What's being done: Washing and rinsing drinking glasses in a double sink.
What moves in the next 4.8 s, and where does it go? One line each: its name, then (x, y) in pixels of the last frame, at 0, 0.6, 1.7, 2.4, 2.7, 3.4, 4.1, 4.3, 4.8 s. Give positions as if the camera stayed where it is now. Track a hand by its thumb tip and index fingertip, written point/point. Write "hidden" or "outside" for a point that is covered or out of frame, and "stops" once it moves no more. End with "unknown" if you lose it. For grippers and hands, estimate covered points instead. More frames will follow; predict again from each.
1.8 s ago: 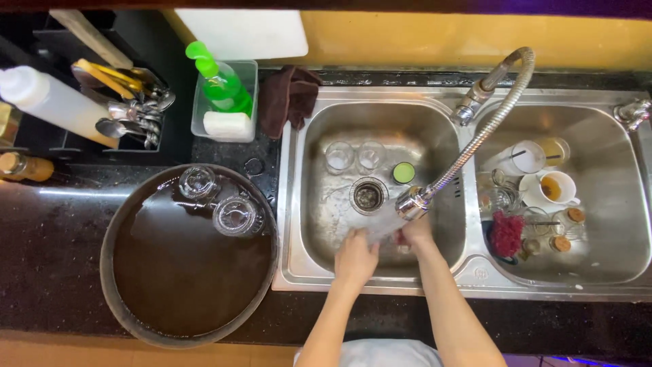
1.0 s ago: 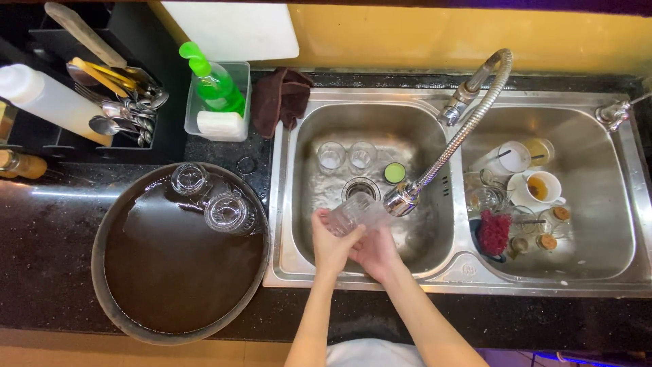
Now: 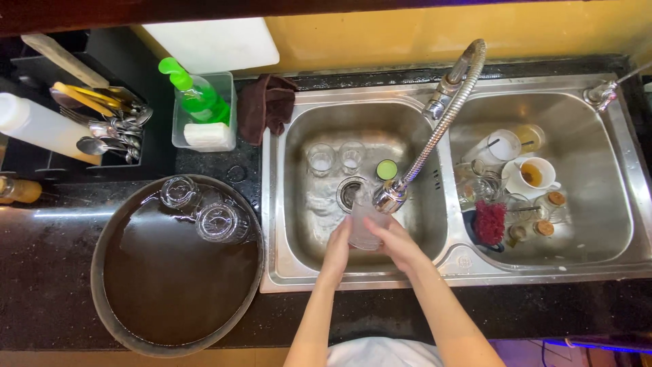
clear ribbed drinking glass: (367, 225) (349, 220) (359, 209) (365, 216) (363, 223) (374, 219) (357, 220) (345, 222) (359, 213)
left hand: (346, 220)/(355, 216) (339, 214)/(332, 201) (368, 219)/(355, 200) (359, 223)/(351, 209) (351, 227)/(354, 212) (348, 207)/(351, 199) (336, 208)/(351, 215) (326, 212)/(341, 224) (343, 213)/(368, 227)
right hand: (368, 219)/(366, 212) (356, 213)/(355, 210) (391, 202)/(369, 207) (393, 201)/(377, 217) (383, 215)/(374, 222) (390, 210)/(365, 222) (358, 211)/(363, 220) (348, 212)/(351, 205) (353, 230)/(360, 200)

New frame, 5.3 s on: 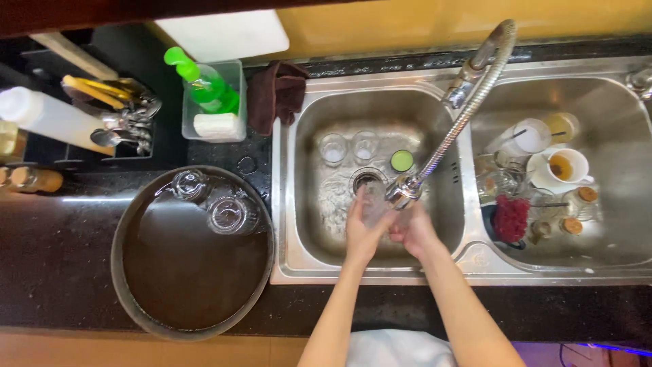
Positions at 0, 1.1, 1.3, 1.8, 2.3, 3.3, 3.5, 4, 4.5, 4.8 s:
left hand: (388, 213)/(358, 188) (372, 207)/(374, 189) (364, 198)/(365, 187) (363, 196)/(361, 193) (371, 200)/(362, 189) (382, 206)/(361, 189) (393, 216)/(365, 188) (410, 230)/(360, 183) (380, 203)/(351, 188) (362, 194)/(365, 192)
right hand: (410, 196)/(388, 207) (388, 208)/(382, 205) (377, 228)/(383, 203) (388, 203)/(383, 194) (396, 204)/(389, 198) (390, 199)/(383, 200) (395, 204)/(384, 201) (397, 200)/(381, 200) (401, 210)/(378, 211) (371, 220)/(388, 211)

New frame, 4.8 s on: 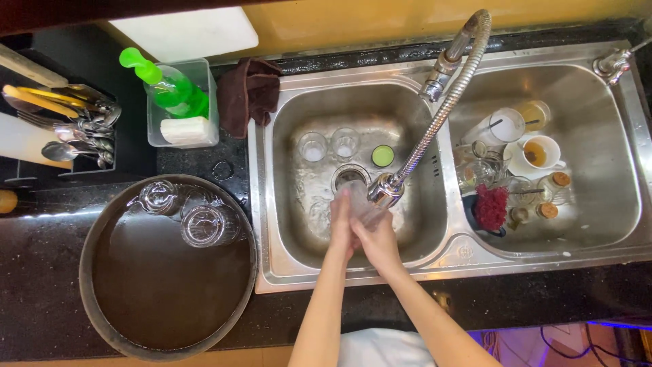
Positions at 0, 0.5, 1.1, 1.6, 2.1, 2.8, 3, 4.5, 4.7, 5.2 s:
clear ribbed drinking glass: (362, 205) (360, 206) (362, 210) (368, 215) (368, 212) (369, 218) (360, 219) (127, 220) stops
wide clear ribbed glass: (206, 225) (206, 225) (206, 225) (206, 225) (206, 225) (206, 225) (206, 225) (171, 237) stops
left hand: (344, 194)/(347, 192) (354, 199)/(343, 202) (340, 196)/(362, 195) (344, 208)/(362, 204) (347, 207)/(362, 197) (376, 233)/(360, 195) (369, 240)/(348, 209) (102, 230)/(75, 224) (115, 267)/(107, 264) (301, 227)/(301, 222)
right hand: (354, 220)/(371, 211) (377, 206)/(366, 208) (378, 202)/(358, 217) (357, 231)/(377, 198) (363, 227)/(376, 199) (384, 208)/(359, 211) (370, 214)/(343, 223) (179, 268)/(180, 226) (179, 270)/(177, 228) (348, 184)/(346, 179)

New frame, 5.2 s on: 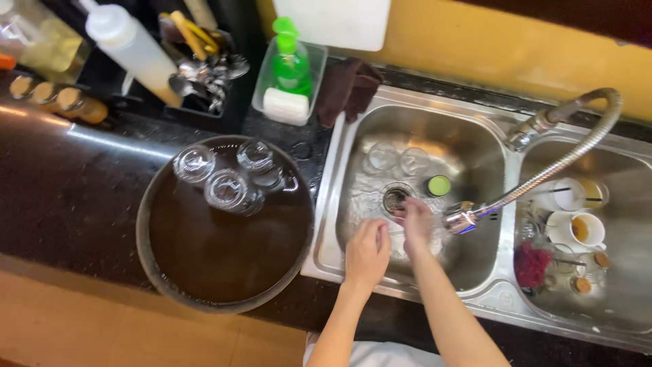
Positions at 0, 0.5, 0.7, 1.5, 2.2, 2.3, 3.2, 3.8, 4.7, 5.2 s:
small dark cup with green interior: (438, 186) (436, 188) (432, 196) (413, 233) (405, 237) (404, 236) (420, 237) (412, 234) (422, 238) (409, 236)
small dark cup with green interior: hidden hidden hidden (445, 250) (449, 263) hidden hidden (458, 264) stops
left hand: (382, 229)/(382, 224) (385, 244)/(383, 242) (390, 242)/(387, 240) (410, 237)/(409, 224) (412, 240)/(413, 228) (416, 234)/(414, 226) (422, 223)/(430, 226) (417, 227)/(412, 223) (425, 241)/(423, 226) (422, 241)/(421, 229)
right hand: (409, 203)/(407, 198) (435, 190)/(442, 194) (429, 202)/(434, 197) (447, 250)/(449, 246) (453, 245)/(458, 250) (443, 244)/(438, 246) (436, 244)/(430, 246) (425, 236)/(417, 235) (425, 241)/(424, 240) (426, 241)/(415, 245)

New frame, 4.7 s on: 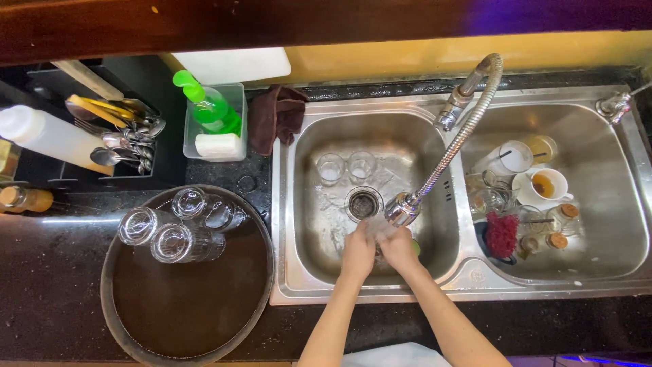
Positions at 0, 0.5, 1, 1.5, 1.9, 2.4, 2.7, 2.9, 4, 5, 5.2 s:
small dark cup with green interior: (377, 230) (365, 232) (377, 232) (278, 232) (238, 226) stops
small dark cup with green interior: (414, 248) (414, 248) (402, 247) (393, 247) (378, 229) (375, 232) (373, 236) (373, 241) (373, 236) (243, 251) (225, 254)
left hand: (372, 233)/(369, 220) (369, 235)/(367, 223) (388, 241)/(373, 213) (293, 228)/(264, 223) (258, 220)/(217, 224) (369, 228)/(364, 221) (374, 239)/(366, 220) (364, 242)/(361, 233) (361, 230)/(363, 226) (264, 242)/(232, 239) (243, 247)/(211, 249)
right hand: (378, 232)/(379, 232) (380, 232)/(373, 239) (388, 226)/(375, 224) (390, 249)/(404, 239) (367, 222)/(372, 237) (377, 225)/(379, 234) (381, 229)/(373, 237) (381, 233)/(373, 238) (379, 225)/(370, 231) (304, 245)/(298, 239) (267, 245)/(253, 225)

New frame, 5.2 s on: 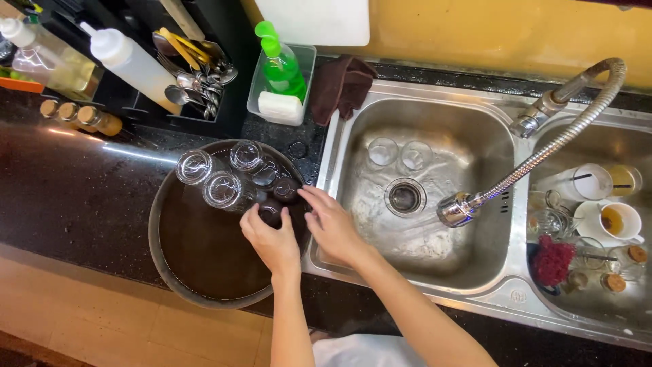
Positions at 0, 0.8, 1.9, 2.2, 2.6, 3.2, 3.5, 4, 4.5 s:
tall clear drinking glass: (415, 156) (425, 185) (415, 221) (416, 221) (426, 230) (419, 233) (421, 236) (419, 222) (427, 222)
left hand: (286, 210)/(256, 205) (404, 243)/(400, 234) (420, 233)/(401, 207) (424, 238)/(414, 221) (390, 218)/(402, 226) (396, 218)/(405, 232) (397, 216)/(406, 236) (409, 200)/(412, 194) (429, 216)/(405, 200)
right hand: (311, 213)/(302, 190) (430, 186)/(424, 188) (434, 237)/(430, 241) (424, 220)/(407, 218) (416, 252)/(431, 218) (412, 248)/(409, 229) (432, 223)/(409, 233) (419, 236)/(409, 233) (419, 248)/(436, 228)

